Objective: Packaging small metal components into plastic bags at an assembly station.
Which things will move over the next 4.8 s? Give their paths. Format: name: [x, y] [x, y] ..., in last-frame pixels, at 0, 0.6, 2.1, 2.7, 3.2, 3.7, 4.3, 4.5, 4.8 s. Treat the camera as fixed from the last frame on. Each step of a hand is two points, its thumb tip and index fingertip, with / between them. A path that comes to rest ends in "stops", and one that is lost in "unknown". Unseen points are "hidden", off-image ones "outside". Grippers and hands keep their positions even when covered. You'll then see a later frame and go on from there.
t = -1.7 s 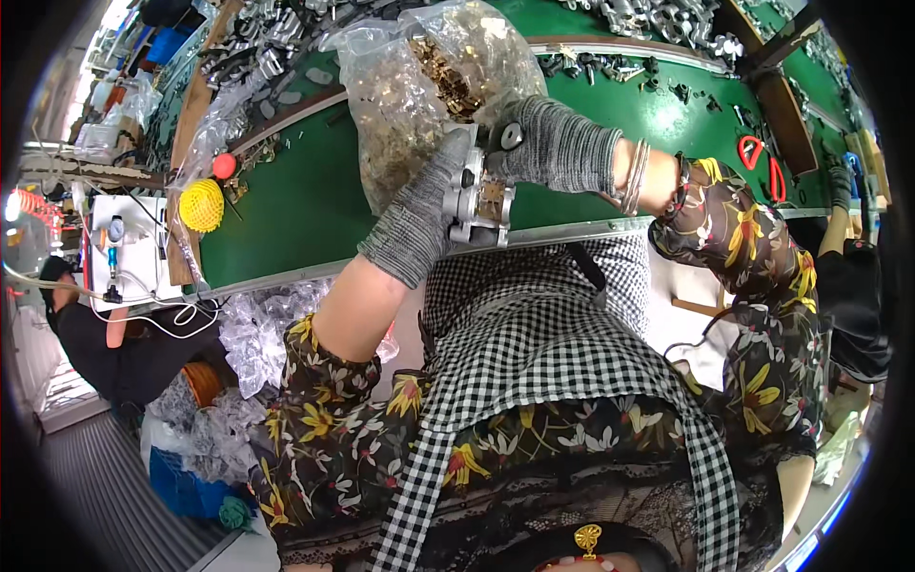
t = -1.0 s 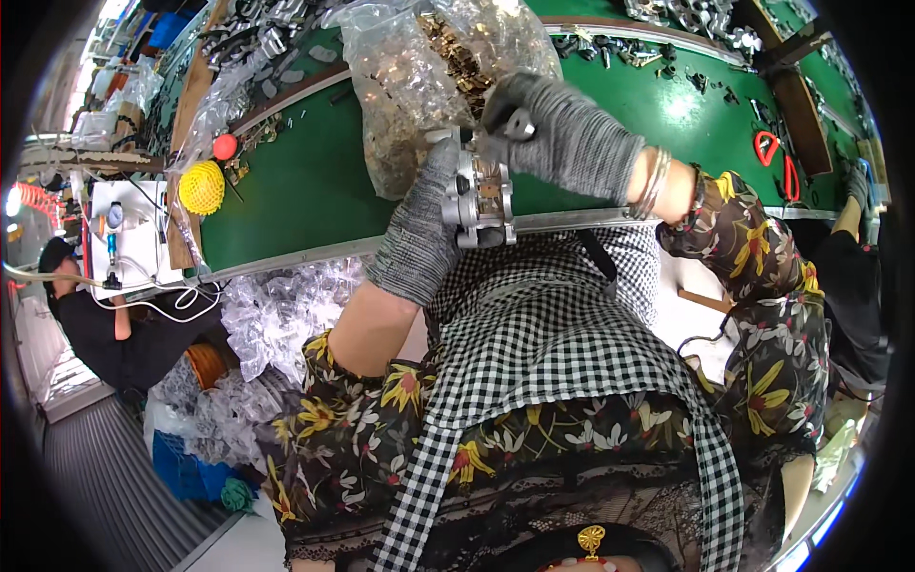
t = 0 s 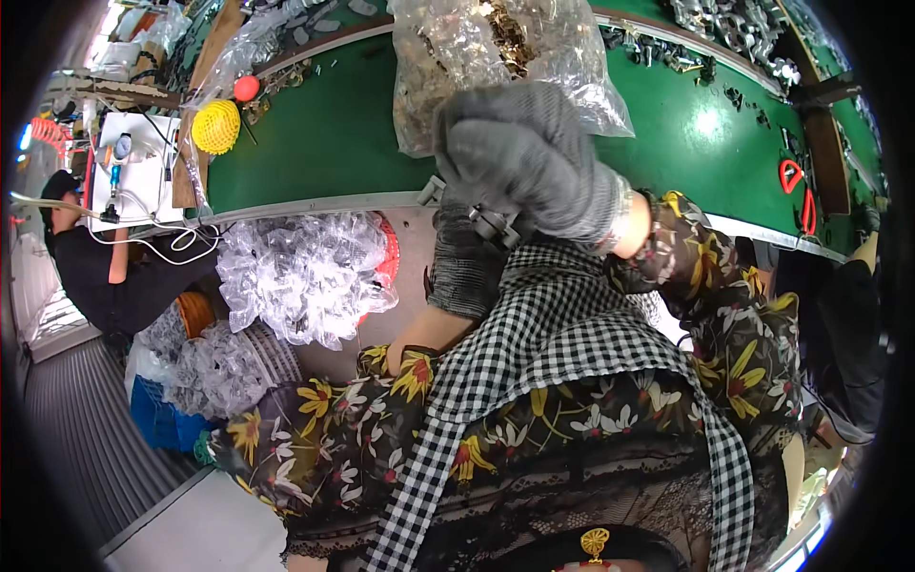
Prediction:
silver metal caliper casting: [490, 222] [450, 205] outside hidden hidden hidden hidden hidden hidden
silver metal caliper casting: hidden hidden hidden [752, 17] outside [461, 142] [474, 170] [461, 171] [465, 178]
steel rod tool: hidden [528, 128] [656, 121] [662, 119] [648, 125] [672, 98] [581, 29] [550, 12] outside
left hand: [439, 177]/[474, 175] [424, 185]/[469, 172] outside [727, 6]/outside unknown
right hand: [456, 163]/[427, 139] [647, 14]/[607, 72] [685, 44]/[675, 52] [681, 43]/[677, 58] [679, 47]/[673, 56] [693, 7]/[684, 30] outside outside [517, 15]/[517, 1]

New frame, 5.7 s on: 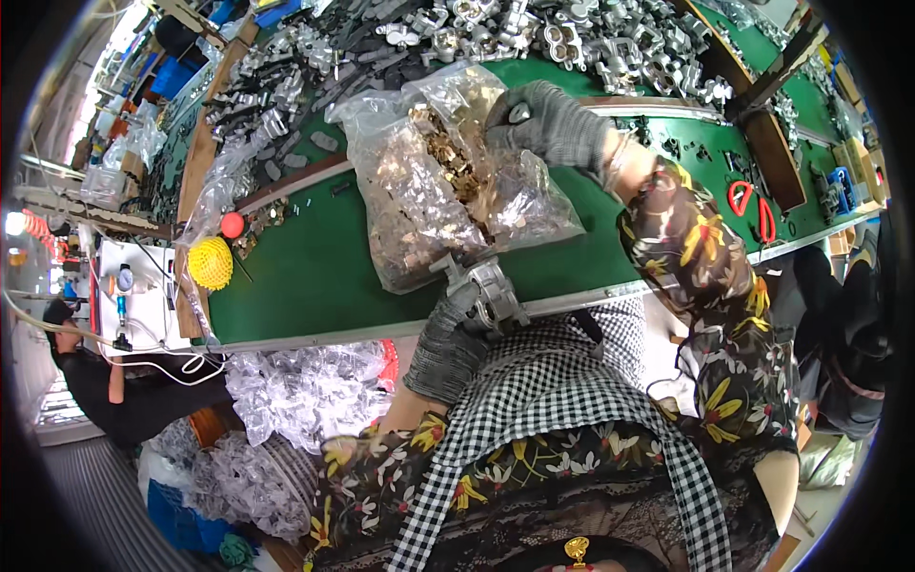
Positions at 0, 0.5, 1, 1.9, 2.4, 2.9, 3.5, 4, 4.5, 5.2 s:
silver metal caliper casting: [486, 290] [497, 290] [501, 294] [485, 325] [474, 341] [466, 330] [463, 338] [462, 350] [446, 289] outside
steel rod tool: [519, 112] hidden hidden [500, 281] [481, 297] [483, 287] hidden hidden [591, 223] [607, 189]
left hand: [469, 288]/[487, 273] [481, 286]/[496, 268] [485, 289]/[503, 280] [456, 300]/[485, 307] [456, 302]/[476, 310] [434, 304]/[468, 309] [421, 315]/[449, 308] [421, 320]/[451, 314] [414, 288]/[454, 274] outside
right hand: [499, 128]/[500, 121] [603, 158]/[603, 145] [592, 194]/[575, 183] [495, 299]/[493, 292] [487, 314]/[476, 299] [473, 298]/[471, 276] [440, 337]/[404, 288] [402, 334]/[371, 299] [633, 125]/[612, 134] [636, 104]/[628, 123]

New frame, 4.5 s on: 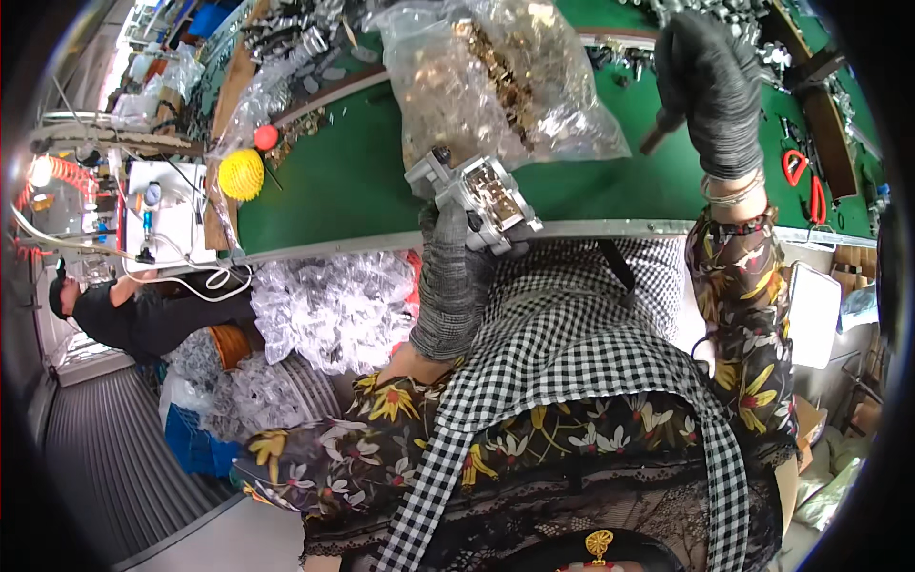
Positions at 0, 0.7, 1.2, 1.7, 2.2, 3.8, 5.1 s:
silver metal caliper casting: [483, 199] outside hidden hidden hidden hidden hidden
steel rod tool: [656, 134] [671, 117] [681, 113] [687, 120] [655, 124] hidden hidden
dark gray brake pads: hidden hidden hidden [299, 232] [377, 57] [199, 322] [171, 289]
left hand: [446, 193]/[494, 184] outside outside [305, 218]/[278, 215] [378, 52]/[365, 53] [192, 334]/[193, 324] [166, 294]/[164, 294]
right hand: [705, 30]/[680, 39] [704, 36]/[695, 54] [716, 35]/[712, 50] [722, 42]/[716, 51] [705, 27]/[698, 55] [295, 186]/[309, 186] [299, 219]/[315, 220]

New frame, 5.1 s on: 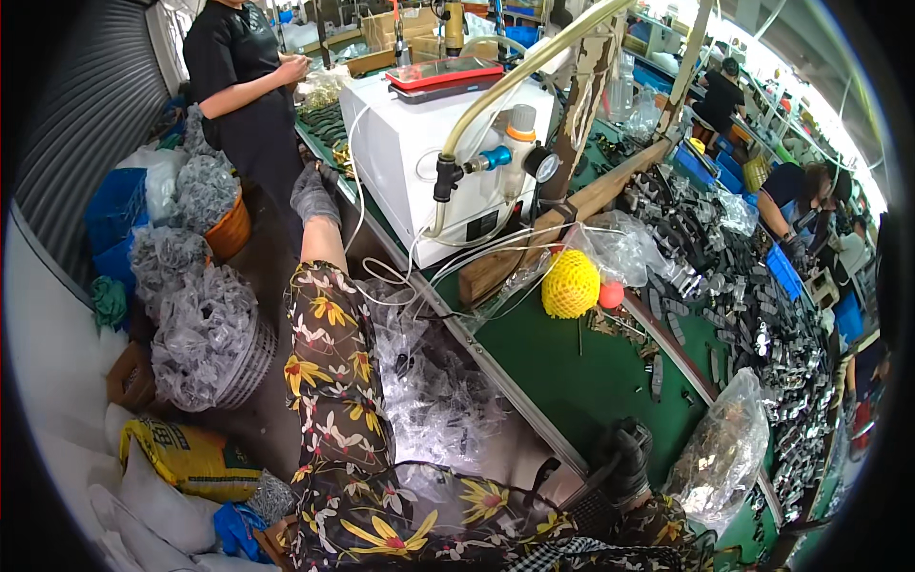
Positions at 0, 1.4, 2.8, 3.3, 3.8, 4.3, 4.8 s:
steel rod tool: hidden hidden [738, 562] [731, 541] [734, 539] [731, 536] [759, 555]
left hand: [314, 167]/[312, 162] [325, 182]/[334, 185] [758, 451]/[757, 439] [796, 457]/[807, 448] [784, 490]/[790, 485] [794, 500]/[802, 483] [797, 501]/[803, 503]
right hand: [621, 434]/[617, 441] [602, 436]/[600, 439] [776, 533]/[761, 544] [768, 505]/[761, 513] [769, 503]/[762, 506] [767, 501]/[759, 503] [804, 520]/[792, 520]

